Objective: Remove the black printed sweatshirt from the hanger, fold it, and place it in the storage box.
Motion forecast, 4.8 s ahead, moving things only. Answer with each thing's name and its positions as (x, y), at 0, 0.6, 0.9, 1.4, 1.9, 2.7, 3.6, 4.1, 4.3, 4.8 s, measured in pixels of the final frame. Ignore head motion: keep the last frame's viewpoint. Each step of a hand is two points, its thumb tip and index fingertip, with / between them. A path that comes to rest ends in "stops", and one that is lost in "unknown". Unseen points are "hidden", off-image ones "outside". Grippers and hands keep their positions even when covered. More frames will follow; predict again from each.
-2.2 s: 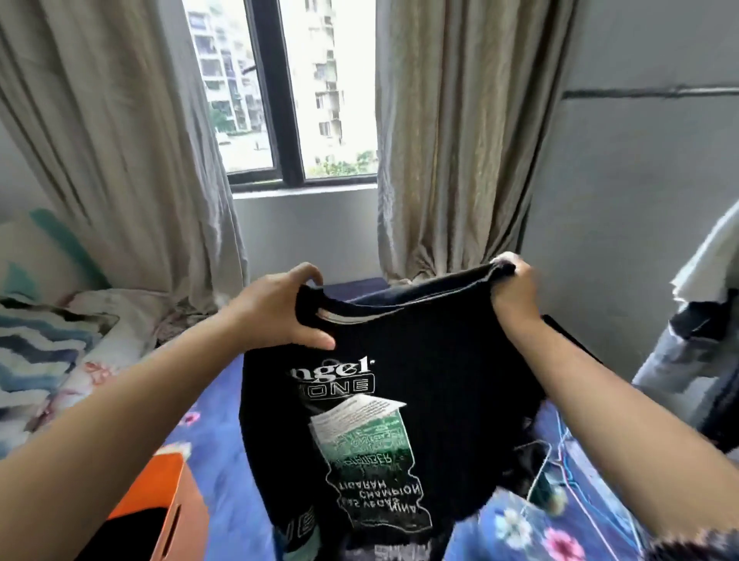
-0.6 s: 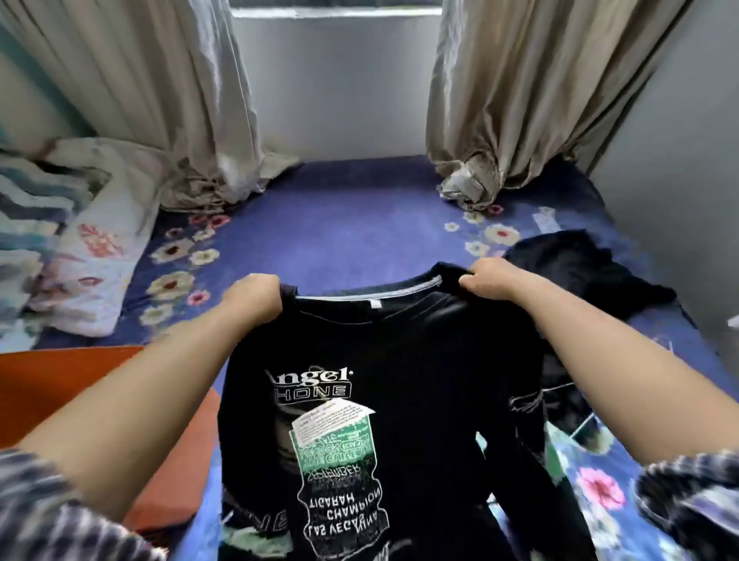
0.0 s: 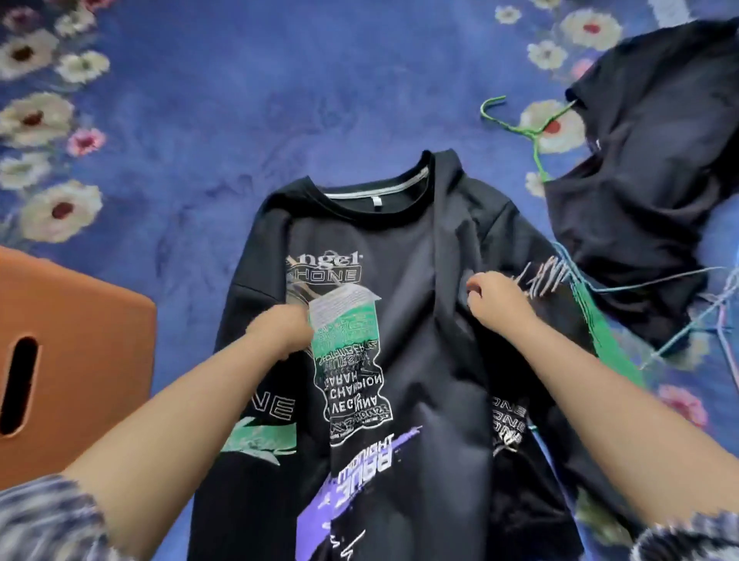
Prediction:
black printed sweatshirt: (387, 370) (396, 385) (398, 392) (430, 416) (452, 382) (509, 336) (416, 347) (368, 250) (349, 222) (355, 252)
teal wire hanger: (652, 307) (652, 307) (652, 307) (652, 307) (612, 320) outside hidden hidden hidden hidden
left hand: (309, 324)/(298, 337) (332, 485)/(291, 537) (334, 481)/(310, 497) (409, 390)/(397, 383) (531, 302)/(513, 277) (621, 296)/(613, 274) (306, 240)/(258, 219) (186, 113)/(178, 124) (210, 108)/(163, 55) (283, 229)/(257, 206)
right hand: (476, 291)/(470, 287) (496, 437)/(526, 432) (564, 468)/(572, 465) (646, 443)/(646, 441) (635, 340)/(602, 283) outside (482, 221)/(502, 190) (473, 71)/(482, 76) (418, 81)/(432, 32) (426, 228)/(434, 221)

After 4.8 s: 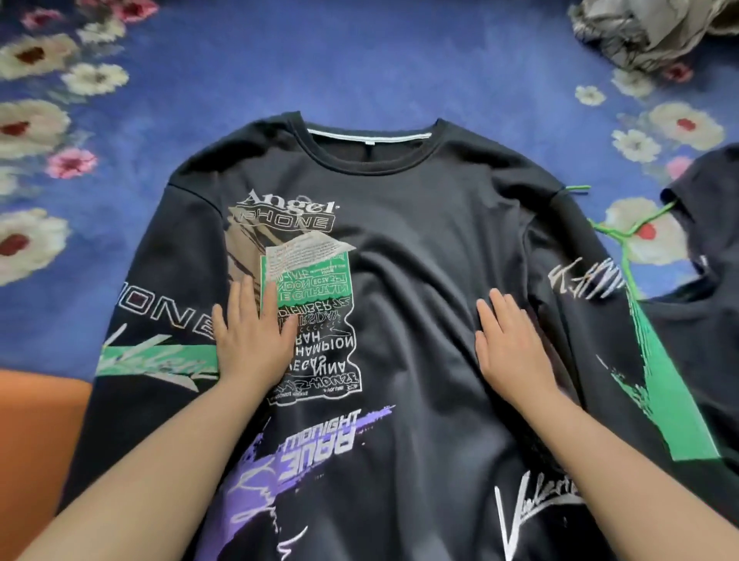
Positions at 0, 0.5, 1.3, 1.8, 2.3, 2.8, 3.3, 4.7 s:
black printed sweatshirt: (381, 353) (395, 381) (389, 405) (384, 403) (384, 387) (412, 384) (433, 346) (319, 406)
left hand: (292, 309)/(265, 273) (261, 487)/(219, 499) outside outside (386, 527)/(389, 457) (465, 375)/(447, 378) (565, 373)/(551, 321) (231, 418)/(203, 424)
right hand: (478, 337)/(485, 324) (574, 551)/outside outside outside (616, 512)/(642, 505) outside outside (405, 489)/(385, 473)

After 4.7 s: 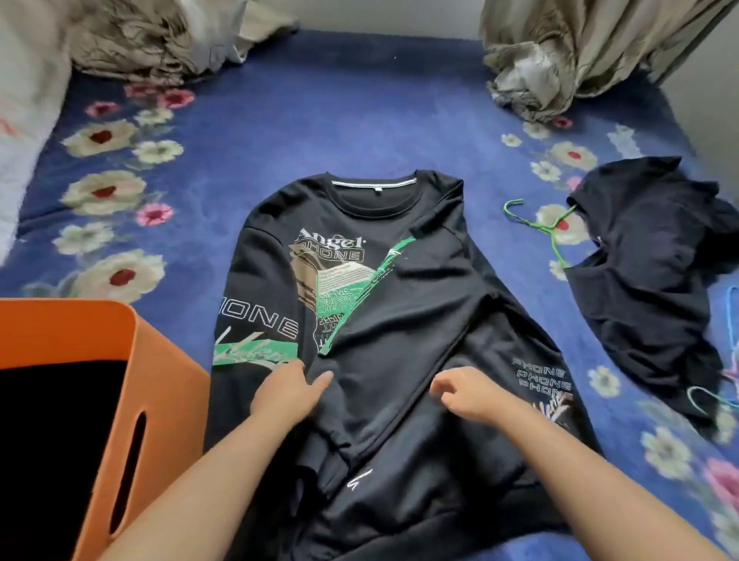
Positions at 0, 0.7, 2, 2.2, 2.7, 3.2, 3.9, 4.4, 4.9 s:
black printed sweatshirt: (381, 353) (396, 337) (437, 317) (428, 319) (416, 343) (398, 323) (410, 306) (410, 317) (409, 323)
left hand: (325, 368)/(302, 379) (383, 291)/(365, 278) (481, 207)/(474, 198) (467, 225)/(457, 217) (387, 354)/(375, 348) (333, 282)/(332, 279) (297, 226)/(296, 220) (307, 259)/(298, 235) (255, 296)/(204, 301)
right hand: (448, 394)/(430, 393) (509, 308)/(497, 289) (528, 287)/(533, 292) (531, 287)/(526, 292) (531, 321)/(530, 289) (454, 242)/(440, 224) (480, 197)/(482, 170) (467, 242)/(481, 223) (423, 294)/(431, 275)

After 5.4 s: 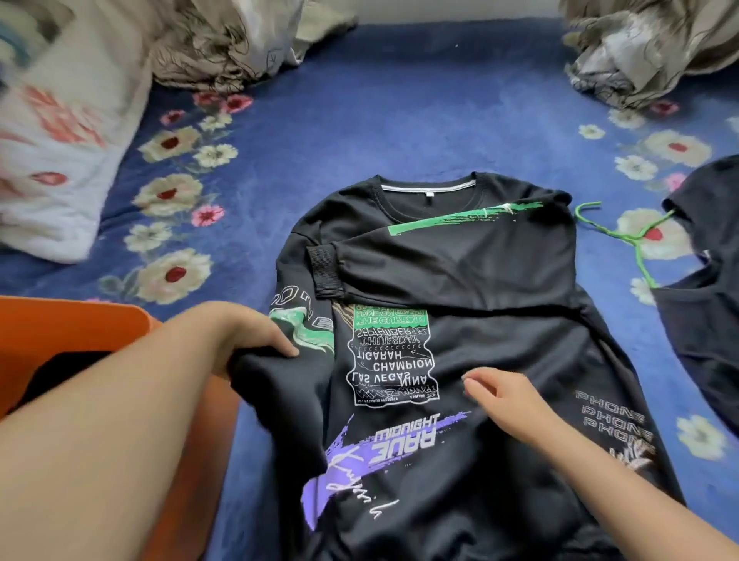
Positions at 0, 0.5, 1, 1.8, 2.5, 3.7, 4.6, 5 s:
black printed sweatshirt: (450, 359) (477, 347) (450, 344) (441, 346) (443, 330) (446, 335) (443, 336) (439, 337)
left hand: (295, 360)/(282, 368) (468, 194)/(470, 202) (367, 317)/(364, 269) (307, 254)/(315, 233) (294, 200)/(297, 203) (393, 266)/(378, 232) (397, 262)/(376, 234) (390, 269)/(373, 236)
right hand: (467, 383)/(460, 386) (559, 350)/(550, 356) (503, 330)/(528, 324) (530, 303)/(539, 313) (568, 272)/(558, 266) (535, 232)/(539, 224) (564, 288)/(558, 263) (509, 260)/(525, 238)

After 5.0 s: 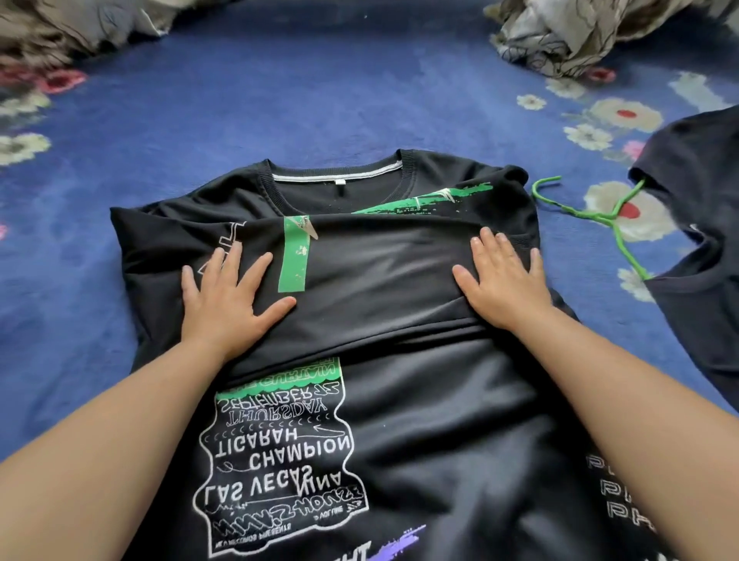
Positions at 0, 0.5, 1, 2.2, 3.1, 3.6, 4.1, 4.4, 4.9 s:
black printed sweatshirt: (375, 387) (387, 438) (393, 518) outside (403, 437) (382, 442) (407, 426) (418, 421) (381, 429)
left hand: (291, 294)/(264, 249) (253, 489)/(196, 436) outside outside (207, 268)/(219, 272) (209, 280)/(213, 261) (268, 271)/(250, 281) (295, 267)/(274, 265) (376, 361)/(352, 323)
right hand: (458, 264)/(475, 232) (603, 485)/(630, 433) outside outside (541, 238)/(528, 246) (510, 256)/(522, 252) (580, 227)/(592, 235) (562, 261)/(581, 265) (581, 381)/(588, 347)

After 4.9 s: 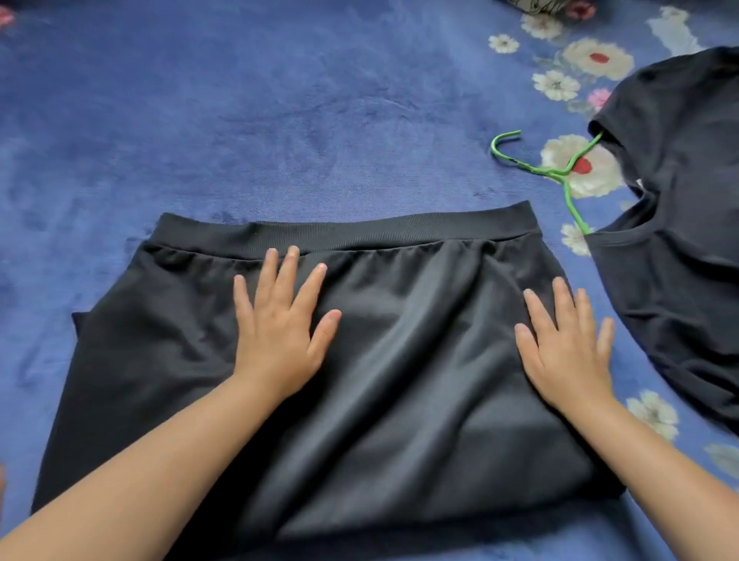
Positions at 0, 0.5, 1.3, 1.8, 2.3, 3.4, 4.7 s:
black printed sweatshirt: (341, 370) (335, 368) (353, 381) (204, 403) (196, 390) (220, 373) outside
left hand: (332, 314)/(314, 280) (302, 303)/(297, 264) (290, 372)/(268, 325) (82, 380)/(109, 393) (117, 376)/(140, 356) (143, 397)/(140, 379) (310, 541)/(291, 481)
right hand: (514, 325)/(527, 295) (569, 344)/(589, 344) (579, 404)/(589, 435) (210, 458)/(183, 412) (280, 379)/(283, 359) (282, 421)/(336, 387) (503, 512)/(574, 448)

